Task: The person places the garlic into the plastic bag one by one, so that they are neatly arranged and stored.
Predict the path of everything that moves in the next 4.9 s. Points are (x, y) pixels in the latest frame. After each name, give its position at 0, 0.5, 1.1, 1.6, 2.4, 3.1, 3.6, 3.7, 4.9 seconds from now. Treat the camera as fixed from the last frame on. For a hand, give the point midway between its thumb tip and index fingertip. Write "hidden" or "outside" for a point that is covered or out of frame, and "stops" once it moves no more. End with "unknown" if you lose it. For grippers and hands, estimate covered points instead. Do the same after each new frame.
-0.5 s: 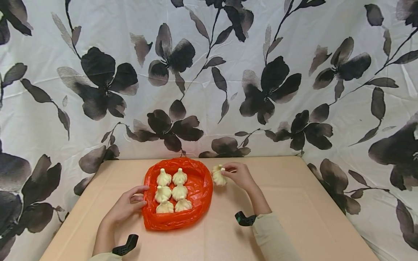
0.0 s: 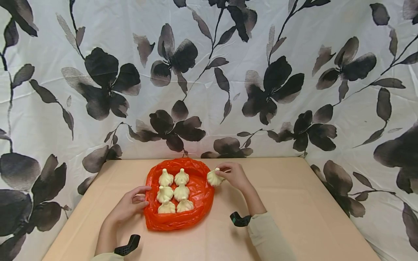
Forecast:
white garlic bulb: (214, 178) (205, 179) (198, 182) (196, 184) (195, 185) (196, 182) stops
right hand: (214, 172) (204, 173) (197, 177) (195, 179) (193, 179) (195, 175) (197, 173) (197, 172) (210, 168)

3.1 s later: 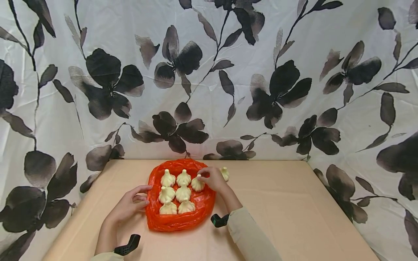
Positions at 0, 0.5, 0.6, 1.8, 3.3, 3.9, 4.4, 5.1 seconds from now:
right hand: (196, 177) (198, 175) (199, 175) (211, 171) (223, 168) (221, 170) stops

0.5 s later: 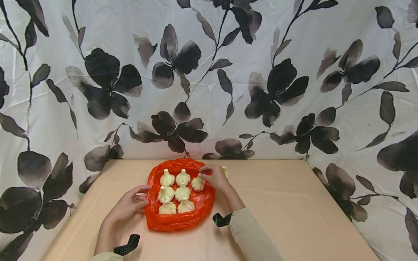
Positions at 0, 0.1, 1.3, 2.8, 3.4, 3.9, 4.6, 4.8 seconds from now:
right hand: (198, 174) (198, 173) (211, 170) (223, 167) (221, 169) stops

